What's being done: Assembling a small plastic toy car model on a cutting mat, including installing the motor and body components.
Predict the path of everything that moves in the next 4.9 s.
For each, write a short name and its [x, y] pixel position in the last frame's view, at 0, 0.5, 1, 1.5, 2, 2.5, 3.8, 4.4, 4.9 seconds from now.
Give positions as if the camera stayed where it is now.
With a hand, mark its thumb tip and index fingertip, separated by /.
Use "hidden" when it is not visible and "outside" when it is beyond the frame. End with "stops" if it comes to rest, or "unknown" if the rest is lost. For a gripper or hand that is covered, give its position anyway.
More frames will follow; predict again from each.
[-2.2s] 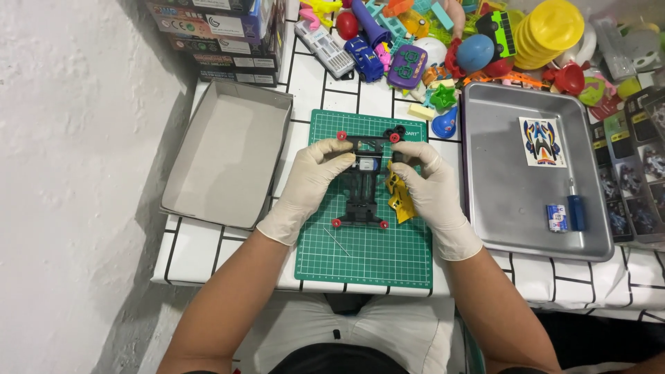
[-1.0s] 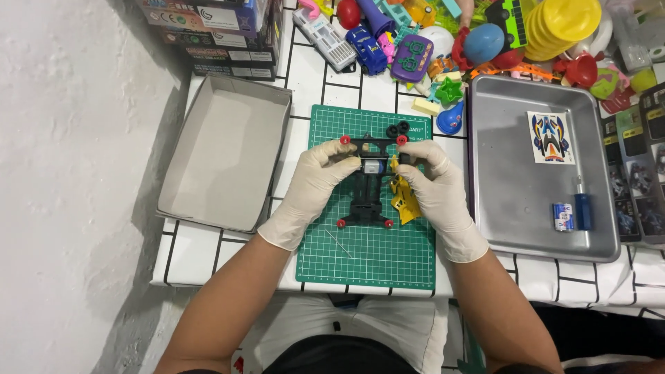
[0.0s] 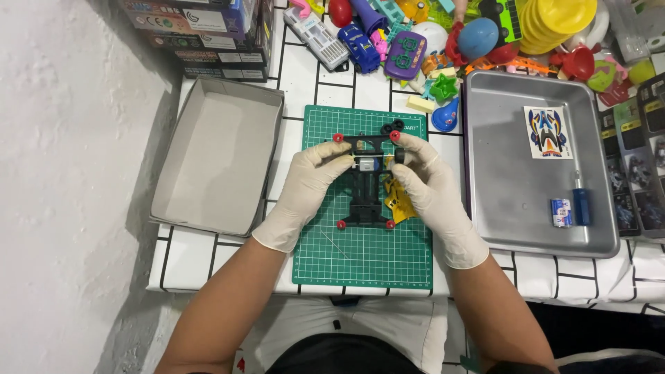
black toy car chassis: [366, 180] [369, 187] [367, 188] [371, 183] [371, 189] [366, 192] [323, 136] [339, 132] [340, 132]
black toy wheel: [399, 156] [402, 162] [398, 163] [401, 157] [396, 162] [393, 168] hidden hidden hidden
black toy wheel: [398, 138] [398, 138] [398, 138] [398, 138] [398, 138] [398, 138] [398, 138] [403, 143] [385, 158]
left hand: [356, 159]/[352, 144] [357, 166]/[355, 151] [357, 165]/[353, 149] [359, 164]/[357, 147] [364, 166]/[363, 153] [363, 167]/[362, 151] [369, 169]/[340, 123] [329, 153]/[349, 128] [341, 146]/[349, 121]
right hand: [384, 167]/[389, 139] [397, 164]/[392, 159] [386, 171]/[387, 157] [393, 164]/[395, 146] [387, 169]/[390, 152] [382, 173]/[381, 163] [369, 185]/[364, 165] [403, 150]/[402, 136] [384, 168]/[376, 148]

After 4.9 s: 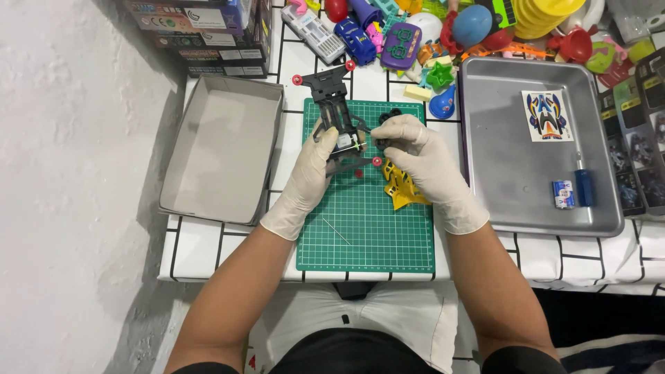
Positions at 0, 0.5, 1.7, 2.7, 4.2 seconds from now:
black toy car chassis: [337, 118] [342, 120] [343, 122] [346, 124] [316, 105]
black toy wheel: [381, 141] [378, 144] [373, 150] [372, 154] [352, 103]
left hand: [337, 131]/[346, 107] [344, 137]/[347, 108] [341, 137]/[346, 110] [350, 141]/[352, 112] [340, 129]/[325, 94]
right hand: [381, 151]/[372, 132] [379, 154]/[376, 130] [374, 156]/[374, 140] [370, 157]/[371, 144] [355, 162]/[351, 148]

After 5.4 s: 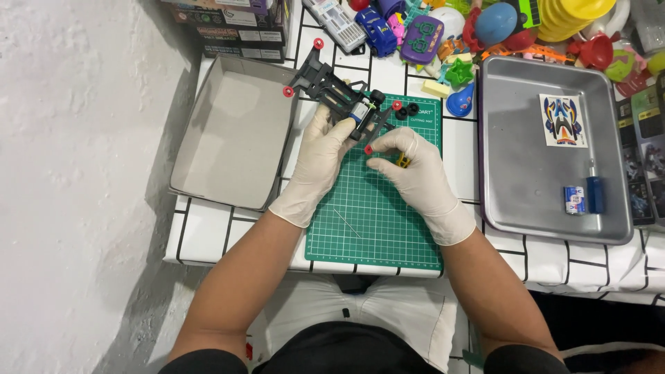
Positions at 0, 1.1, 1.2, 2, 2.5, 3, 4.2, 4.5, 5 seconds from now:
black toy car chassis: [337, 96] [362, 148] [363, 155] [366, 167] stops
black toy wheel: [377, 97] [384, 170] [382, 179] [380, 193] stops
black toy wheel: [401, 113] [401, 113] [401, 113] [401, 113] [401, 113] [401, 113] [408, 120] [395, 131] [396, 132]
thin metal axle rod: [347, 223] [347, 223] [347, 223] [347, 223] [347, 223] hidden [382, 119] [384, 127] [386, 132]
left hand: [359, 117]/[352, 93] [367, 166]/[365, 134] [366, 172]/[365, 141] [360, 183]/[355, 159] [359, 171]/[354, 150] [353, 232]/[346, 229] [371, 113]/[374, 113] [377, 123]/[382, 121] [380, 127]/[384, 129]
right hand: [366, 162]/[371, 146] [433, 124]/[427, 110] [433, 124]/[427, 111] [435, 126]/[428, 113] [436, 125]/[428, 115] [422, 128]/[411, 111] [412, 130]/[408, 108] [395, 141]/[395, 116] [395, 141]/[392, 119]

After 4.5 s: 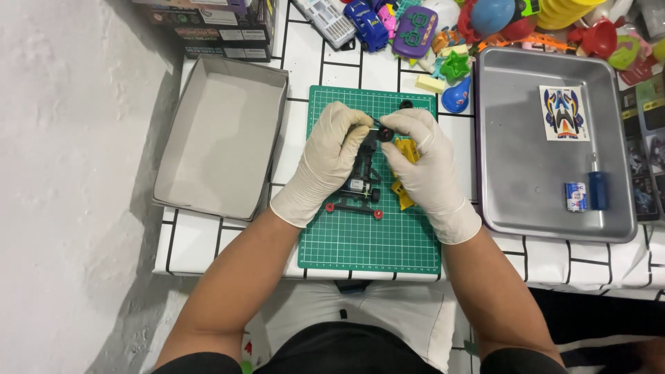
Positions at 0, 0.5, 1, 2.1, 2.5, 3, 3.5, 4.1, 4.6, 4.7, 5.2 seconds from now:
black toy wheel: [386, 134] [386, 135] [384, 136] [418, 126] [416, 135] [414, 135] [405, 137] [392, 140] stops
thin metal axle rod: [374, 129] [377, 134] [376, 136] [390, 139] [394, 140] [394, 141] [388, 140] [383, 139] hidden hidden hidden
left hand: [365, 127]/[371, 124] [369, 130]/[373, 132] [368, 132]/[370, 135] [352, 125]/[357, 104] [356, 151]/[369, 115] [354, 150]/[370, 116] [351, 146]/[371, 112] [356, 144]/[372, 104] stops
right hand: [386, 144]/[384, 119] [386, 143]/[381, 121] [385, 142]/[380, 120] [417, 136]/[409, 115] [415, 145]/[407, 129] [412, 139]/[406, 124] [403, 148]/[400, 129] [388, 147]/[389, 133] stops

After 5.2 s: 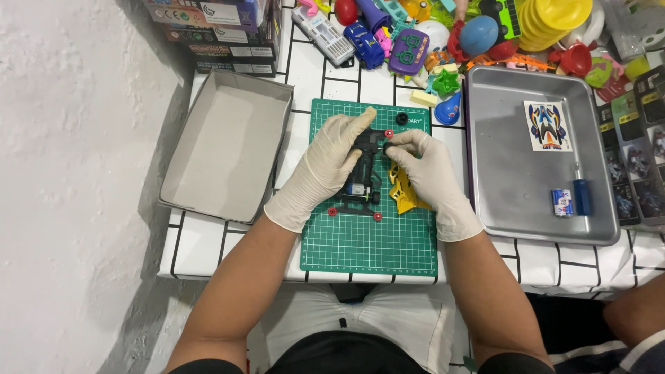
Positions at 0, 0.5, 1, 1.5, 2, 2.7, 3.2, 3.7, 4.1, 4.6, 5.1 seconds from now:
black toy car chassis: [363, 171] [364, 173] [368, 172] [380, 154] [402, 142] [380, 159] [377, 159] [376, 160] [376, 159] [376, 162] [376, 165]
black toy wheel: hidden hidden hidden [352, 174] [371, 160] [352, 179] [350, 178] [349, 177] [348, 176] [352, 182] [353, 185]
black toy wheel: [376, 197] [377, 199] [380, 199] [387, 183] [404, 177] [390, 188] [386, 189] [385, 188] [385, 188] [388, 190] [389, 193]
black toy wheel: [389, 149] [386, 149] [386, 147] hidden hidden [407, 137] [405, 139] stops
black toy wheel: [402, 118] [402, 118] [402, 118] hidden hidden [352, 126] [361, 126] [361, 128] [361, 128] [360, 132] [361, 135]
left hand: [358, 151]/[372, 113] [360, 151]/[374, 114] [364, 153]/[377, 115] [346, 120]/[350, 97] [397, 126]/[396, 117] [357, 133]/[351, 112] [361, 131]/[362, 110] [363, 133]/[362, 112] [367, 135]/[363, 114] [366, 141]/[361, 122] [368, 144]/[360, 127]
right hand: [386, 152]/[389, 142] [381, 153]/[387, 144] [376, 154]/[388, 147] [398, 139]/[410, 139] [421, 131]/[432, 136] [392, 144]/[406, 147] [388, 145]/[401, 147] stops

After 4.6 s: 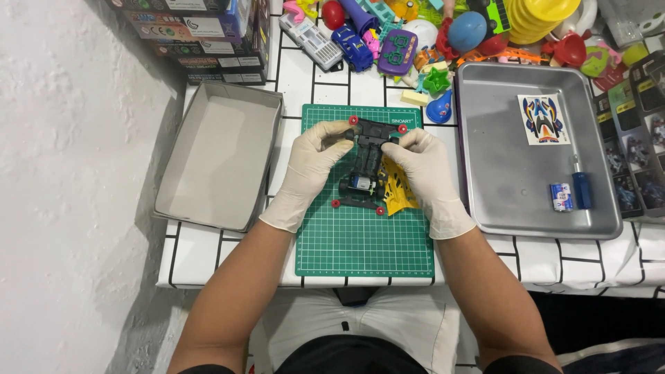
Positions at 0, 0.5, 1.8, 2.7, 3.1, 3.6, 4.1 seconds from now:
black toy wheel: [393, 141] [392, 142] [390, 142] [390, 143] [387, 140] [384, 137] [378, 139]
left hand: [355, 144]/[350, 126] [358, 147]/[350, 130] [353, 139]/[356, 133] [353, 139]/[359, 132] [359, 160]/[346, 114] [354, 158]/[339, 114] [350, 160]/[326, 113]
right hand: [380, 148]/[393, 149] [378, 149]/[392, 150] [377, 148]/[389, 149] [375, 147]/[388, 149] [378, 147]/[394, 145] [407, 129]/[407, 133] [404, 141]/[401, 135]

